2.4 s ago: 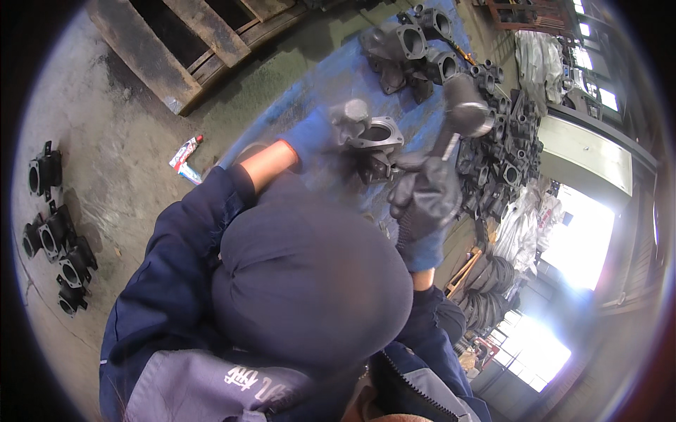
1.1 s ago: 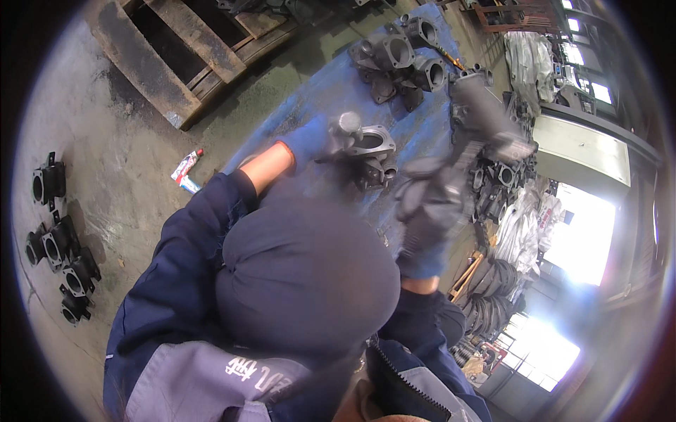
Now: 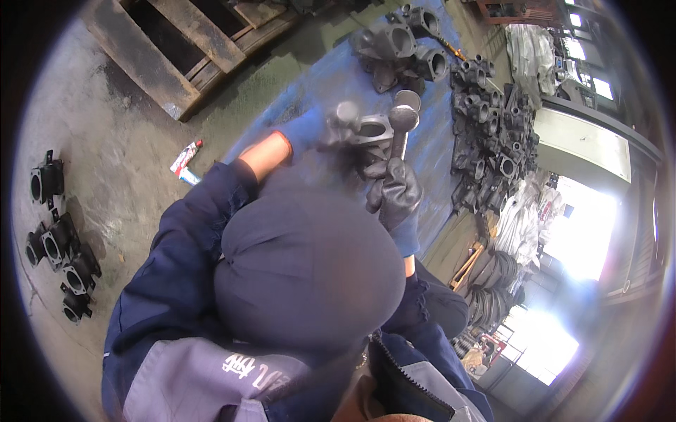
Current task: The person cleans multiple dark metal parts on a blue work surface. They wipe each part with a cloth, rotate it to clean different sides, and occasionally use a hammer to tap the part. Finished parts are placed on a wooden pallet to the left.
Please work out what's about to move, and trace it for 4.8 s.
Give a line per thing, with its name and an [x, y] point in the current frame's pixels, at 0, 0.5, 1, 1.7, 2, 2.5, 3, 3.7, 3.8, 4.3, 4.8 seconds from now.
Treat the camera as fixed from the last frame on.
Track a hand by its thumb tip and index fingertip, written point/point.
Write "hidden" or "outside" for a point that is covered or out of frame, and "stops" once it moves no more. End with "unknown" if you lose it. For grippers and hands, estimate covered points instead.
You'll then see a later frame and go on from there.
metal hammer: [401, 132] [379, 127] [434, 149] [400, 136] [471, 161] [418, 141] [439, 143] [468, 163] [458, 160] [434, 158] [421, 152]
bolt-shaped steel punch: [345, 115] [345, 111] [342, 111] [354, 117] [335, 101] [352, 118] [359, 120] [345, 109] [346, 112] [346, 119] [353, 127]
right hand: [403, 161]/[379, 169] [362, 167]/[358, 157] [424, 183]/[398, 175] [429, 202]/[410, 170] [441, 197]/[407, 176] [410, 175]/[382, 176] [454, 189]/[435, 171] [466, 193]/[424, 180] [456, 190]/[413, 181] [420, 186]/[387, 180] [403, 187]/[386, 182]

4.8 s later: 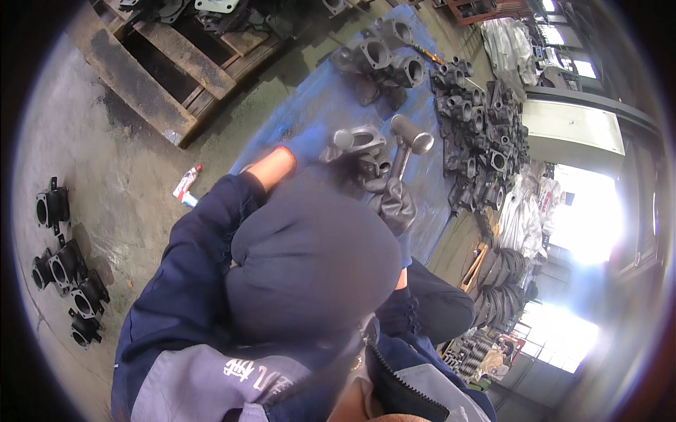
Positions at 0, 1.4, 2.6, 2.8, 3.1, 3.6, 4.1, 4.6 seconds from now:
metal hammer: [405, 152] [501, 191] [423, 156] [418, 155] [419, 155] [434, 120] [385, 122] [410, 135]
bolt-shaped steel punch: [342, 140] [347, 133] [329, 131] [325, 132] [330, 130] [339, 124] [326, 109] [334, 127]
left hand: [335, 145]/[340, 141] [344, 141]/[349, 136] [337, 150]/[343, 145] [340, 151]/[344, 147] [341, 151]/[346, 144] [344, 141]/[347, 138] [342, 124]/[345, 116] [342, 145]/[349, 140]
right hand: [391, 186]/[377, 185] [471, 183]/[440, 152] [407, 185]/[385, 189] [412, 184]/[382, 189] [409, 182]/[383, 184] [427, 155]/[396, 149] [366, 173]/[364, 156] [404, 175]/[376, 182]

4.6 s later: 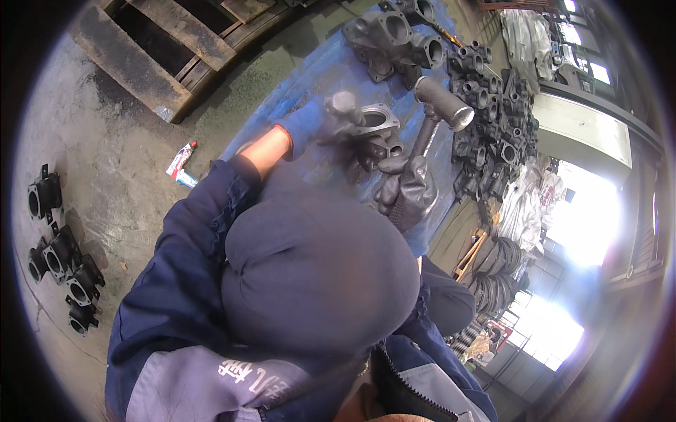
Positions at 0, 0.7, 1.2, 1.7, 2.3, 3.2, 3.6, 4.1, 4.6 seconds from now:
metal hammer: [430, 124] [393, 141] [453, 143] [555, 139] [427, 143] [512, 133] [389, 137] [383, 181] [355, 184]
bolt-shaped steel punch: [343, 104] [329, 96] [338, 102] [354, 109] [336, 88] [350, 124] [338, 112] [301, 133] [308, 136]
left hand: [351, 124]/[359, 119] [338, 114]/[344, 109] [347, 120]/[352, 115] [351, 127]/[358, 123] [334, 103]/[338, 88] [348, 134]/[352, 121] [341, 125]/[341, 115] [306, 153]/[303, 148] [308, 160]/[307, 156]
right hand: [421, 168]/[387, 172] [372, 176]/[369, 169] [438, 178]/[407, 174] [506, 189]/[449, 149] [395, 185]/[388, 177] [475, 184]/[429, 158] [405, 175]/[396, 171] [367, 189]/[363, 187] [411, 163]/[409, 161]

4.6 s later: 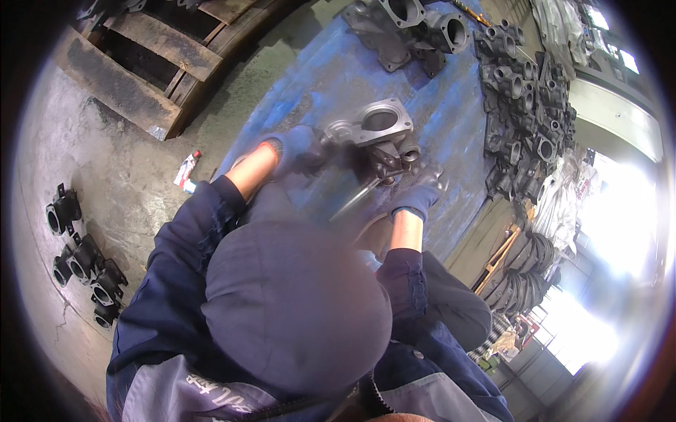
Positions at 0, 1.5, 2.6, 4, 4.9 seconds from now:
metal hammer: [364, 192] [364, 192] [364, 192] [446, 145] [365, 127]
bolt-shaped steel punch: [315, 137] [317, 103] [266, 101] [319, 96] [305, 107]
dark cast metal housing with machined flange: [375, 137] [369, 140] [348, 144] stops
left hand: [315, 164]/[315, 159] [324, 113]/[331, 106] [267, 81]/[278, 73] [320, 124]/[324, 93] [306, 120]/[315, 105]
right hand: [433, 165]/[432, 161] [397, 158]/[405, 159] [403, 152]/[394, 158] [441, 188]/[416, 169] [354, 161]/[352, 150]

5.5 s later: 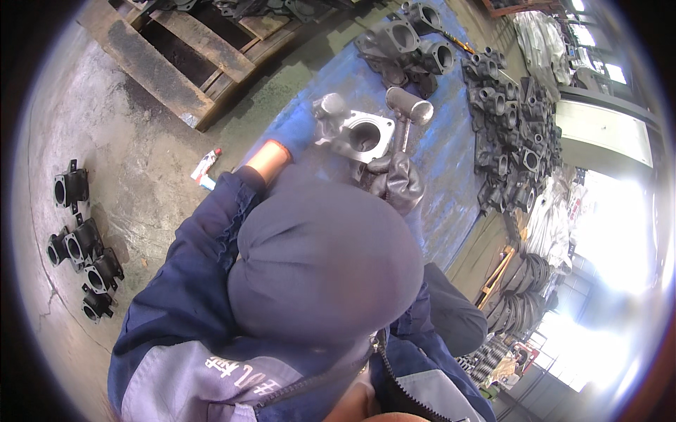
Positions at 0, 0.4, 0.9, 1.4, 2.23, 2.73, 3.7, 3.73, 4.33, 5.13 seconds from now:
metal hammer: [407, 126] [399, 123] [380, 122] [371, 130] [396, 131] [495, 77] [412, 112] [410, 113] [407, 114] [436, 113]
left hand: [330, 120]/[335, 110] [326, 114]/[325, 101] [344, 125]/[347, 109] [332, 121]/[336, 109] [332, 115]/[332, 97] [344, 126]/[352, 105] [330, 120]/[338, 112] [330, 121]/[339, 112] [341, 124]/[344, 113] [333, 113]/[337, 103]
right hand: [384, 175]/[382, 158] [378, 183]/[376, 161] [373, 166]/[369, 150] [364, 157]/[360, 149] [370, 182]/[371, 169] [447, 135]/[411, 128] [404, 157]/[377, 157] [401, 156]/[376, 158] [393, 144]/[375, 149] [417, 148]/[392, 152]

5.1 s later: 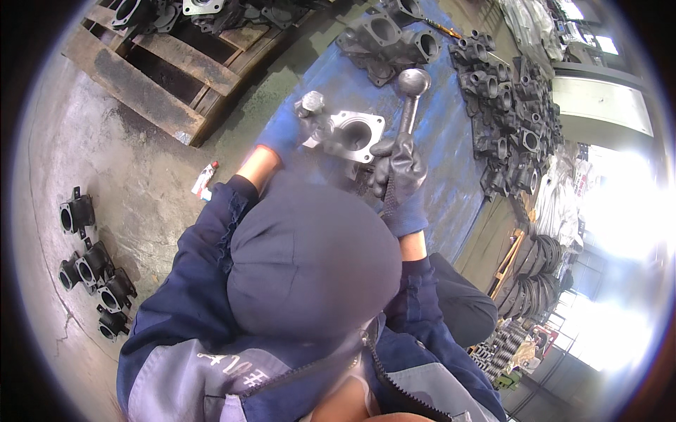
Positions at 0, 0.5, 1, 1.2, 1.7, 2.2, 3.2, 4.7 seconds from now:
metal hammer: [410, 104] [426, 92] [558, 106] [355, 129] [380, 194] [367, 199] [367, 199] hidden
bolt-shaped steel punch: [313, 105] [329, 112] [329, 111] [318, 119] [303, 182] hidden hidden hidden
dark cast metal housing with machined flange: [352, 140] [352, 140] [352, 140] [352, 140] [352, 140] [352, 140] [366, 136] [223, 53]
left hand: [321, 114]/[324, 104] [331, 128]/[337, 117] [334, 133]/[340, 116] [326, 123]/[329, 106] [303, 161]/[307, 160] [307, 151]/[306, 137] [347, 167]/[352, 156] [203, 92]/[210, 85]
right hand: [401, 142]/[380, 148] [420, 142]/[383, 146] [459, 147]/[422, 130] [347, 158]/[334, 164] [368, 195]/[355, 199] [438, 121]/[440, 122] [375, 138]/[356, 141] [211, 77]/[208, 59]

